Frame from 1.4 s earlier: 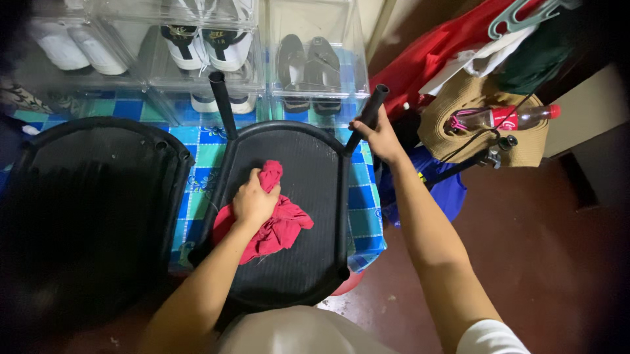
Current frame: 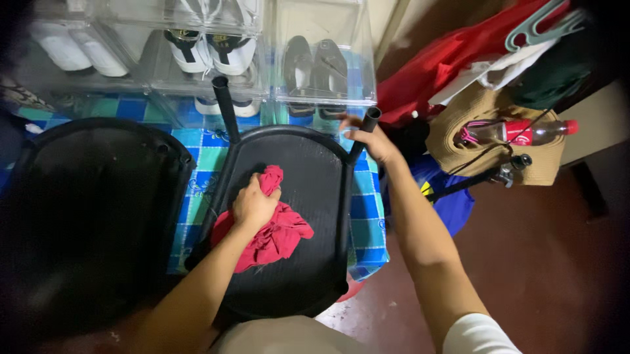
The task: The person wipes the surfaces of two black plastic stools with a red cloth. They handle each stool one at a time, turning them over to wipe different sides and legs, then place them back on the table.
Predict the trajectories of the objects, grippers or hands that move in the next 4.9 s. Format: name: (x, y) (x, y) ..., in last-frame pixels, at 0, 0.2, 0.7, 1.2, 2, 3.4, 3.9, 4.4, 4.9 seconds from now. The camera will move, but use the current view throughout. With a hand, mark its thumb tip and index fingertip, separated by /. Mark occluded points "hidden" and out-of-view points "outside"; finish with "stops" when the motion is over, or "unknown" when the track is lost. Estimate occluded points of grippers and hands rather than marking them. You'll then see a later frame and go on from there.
red cloth: (268, 226) (267, 226) (266, 231) (263, 233) (261, 234) (280, 206) (286, 251) (263, 204) (266, 192)
black plastic stool top with legs: (283, 218) (283, 218) (283, 218) (283, 218) (283, 218) (283, 218) (283, 218) (296, 232) (289, 224)
black plastic leg tube: (363, 135) (364, 129) (364, 138) (361, 135) (363, 140) (355, 181) stops
left hand: (278, 190)/(261, 179) (277, 189)/(261, 179) (276, 191)/(258, 182) (274, 192)/(254, 182) (272, 193)/(251, 183) (221, 204)/(247, 190) (279, 257)/(276, 238) (248, 198)/(238, 185) (256, 197)/(241, 177)
right hand: (351, 137)/(347, 133) (350, 124)/(351, 141) (357, 125)/(354, 137) (348, 140)/(339, 144) (351, 131)/(351, 145) (323, 214)/(325, 177) (293, 233)/(302, 223) (279, 228)/(304, 209) (268, 213)/(297, 200)

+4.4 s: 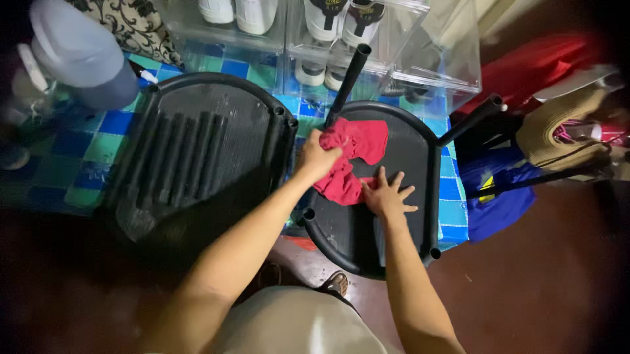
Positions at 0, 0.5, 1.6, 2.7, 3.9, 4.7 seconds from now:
red cloth: (349, 157) (352, 147) (352, 160) (327, 169) (250, 153) (298, 128)
black plastic stool top with legs: (372, 189) (364, 182) (334, 200) (349, 166) stops
black plastic leg tube: hidden hidden hidden hidden (175, 144) (294, 162)
left hand: (338, 149)/(325, 138) (343, 150)/(329, 131) (332, 145)/(334, 128) (319, 168)/(314, 150) (226, 140)/(238, 142) (310, 145)/(275, 101)
right hand: (361, 181)/(382, 168) (352, 167)/(374, 159) (337, 254)/(328, 256) (351, 190)/(352, 192) (165, 139)/(181, 141) (287, 172)/(307, 157)

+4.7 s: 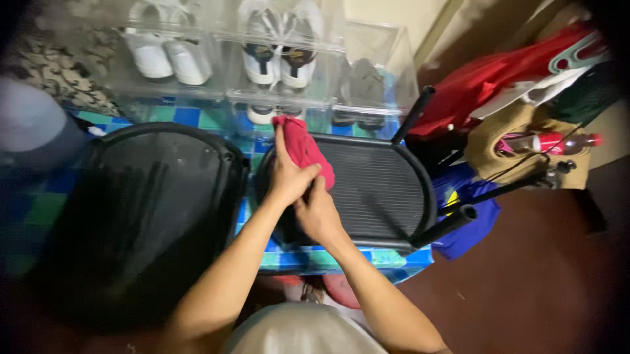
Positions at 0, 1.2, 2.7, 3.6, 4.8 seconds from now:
red cloth: (305, 150) (338, 151) (222, 142) (207, 151) (207, 151)
black plastic stool top with legs: (349, 192) (349, 192) (349, 192) (348, 179) (350, 182)
black plastic leg tube: (303, 182) (388, 136) (338, 87) (329, 86) (314, 83)
left hand: (317, 165)/(281, 128) (342, 167)/(354, 135) (277, 126)/(269, 117) (284, 147)/(274, 147) (322, 102)/(315, 73)
right hand: (297, 192)/(314, 177) (394, 114)/(388, 122) (354, 75)/(357, 75) (335, 82)/(338, 80) (295, 140)/(300, 127)

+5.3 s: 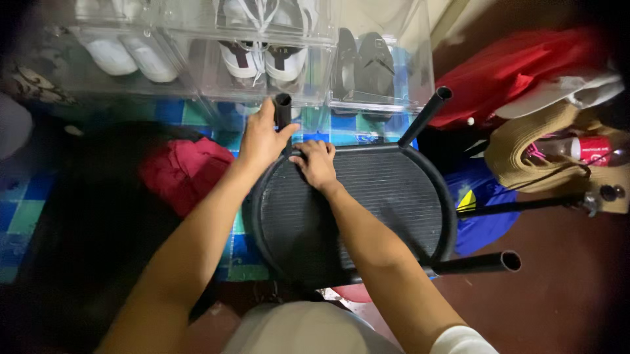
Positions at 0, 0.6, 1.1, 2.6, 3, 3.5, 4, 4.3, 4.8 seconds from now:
red cloth: (187, 172) (187, 172) (187, 172) (187, 172) (199, 190) (225, 201) (159, 184) (166, 206) (184, 199)
black plastic stool top with legs: (349, 211) (349, 216) (348, 219) (294, 339) stops
black plastic leg tube: (283, 120) (282, 125) (286, 124) (255, 195) stops
black plastic leg tube: hidden hidden hidden (241, 177) (308, 168) (220, 182) (237, 235) (222, 198) (212, 259)
left hand: (298, 128)/(278, 109) (296, 114)/(286, 120) (297, 120)/(286, 123) (228, 195)/(225, 176) (213, 199)/(193, 195) (210, 190)/(216, 168) (92, 156)/(115, 143) (158, 187)/(169, 174) (167, 176)/(161, 162)
right hand: (292, 161)/(295, 148) (289, 166)/(298, 157) (295, 164)/(296, 156) (248, 181)/(248, 175) (330, 163)/(325, 161) (236, 201)/(244, 174) (255, 255)/(255, 236) (247, 237)/(224, 218) (239, 284)/(229, 275)

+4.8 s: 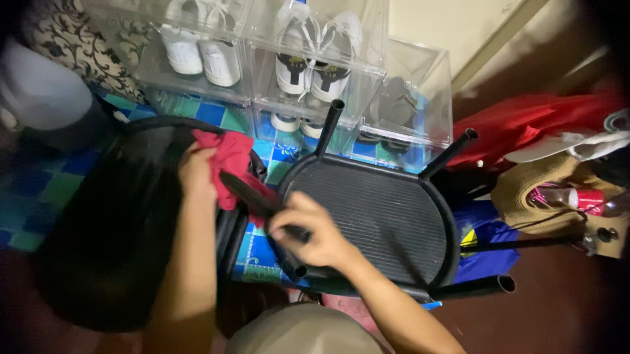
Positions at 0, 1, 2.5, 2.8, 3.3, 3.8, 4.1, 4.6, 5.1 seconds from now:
red cloth: (228, 167) (286, 178) (238, 231) (220, 209) stops
black plastic stool top with legs: (364, 222) (364, 222) (364, 222) (364, 222) (364, 222) (376, 205) (371, 201) (372, 205) (369, 209)
black plastic leg tube: (264, 206) (310, 206) (354, 165) (334, 182) (315, 210) (322, 204) (317, 216) (312, 214) (314, 220)
left hand: (217, 145)/(212, 133) (294, 151)/(282, 141) (235, 185)/(214, 170) (320, 201)/(318, 174) (317, 212)/(308, 221) (320, 210)/(315, 202) (316, 209)/(299, 200) (312, 206)/(303, 207) (317, 206)/(311, 213)
right hand: (283, 233)/(277, 222) (300, 172)/(294, 212) (338, 159)/(332, 149) (313, 193)/(319, 167) (323, 246)/(305, 267) (321, 233)/(307, 245) (313, 227)/(304, 235) (316, 227)/(307, 235) (318, 232)/(312, 238)

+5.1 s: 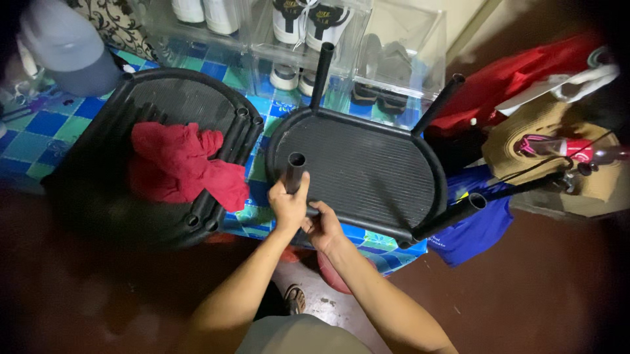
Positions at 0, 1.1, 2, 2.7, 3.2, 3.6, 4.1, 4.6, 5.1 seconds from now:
red cloth: (183, 165) (146, 160) (35, 111) (30, 117) (16, 112) (115, 141) (164, 177) (47, 62) (229, 119)
black plastic stool top with legs: (356, 174) (303, 165) (303, 165) (303, 165) (303, 165) (303, 165) (303, 165) hidden hidden
black plastic leg tube: (293, 179) (261, 187) (261, 187) (261, 187) (261, 187) (261, 187) (261, 187) hidden hidden
black plastic stool top without legs: (157, 157) (157, 157) (157, 157) (175, 158) (187, 134) (246, 116) (243, 142) (323, 130) (308, 138)
bunch of black plastic tubes: hidden (108, 142) hidden (99, 140) (97, 140) (153, 137) (186, 186) (186, 186) hidden
left hand: (308, 174)/(302, 182) (207, 195)/(195, 150) (103, 108)/(113, 102) (170, 154)/(109, 93) (165, 142)/(123, 97) (207, 143)/(206, 120) (224, 155)/(207, 140) (103, 44)/(140, 26) (348, 175)/(364, 88)
right hand: (311, 202)/(306, 208) (237, 203)/(234, 202) (161, 154)/(157, 151) (209, 151)/(215, 140) (221, 135)/(226, 118) (241, 146)/(255, 109) (221, 165)/(233, 94) (332, 180)/(349, 147) (316, 229)/(344, 201)

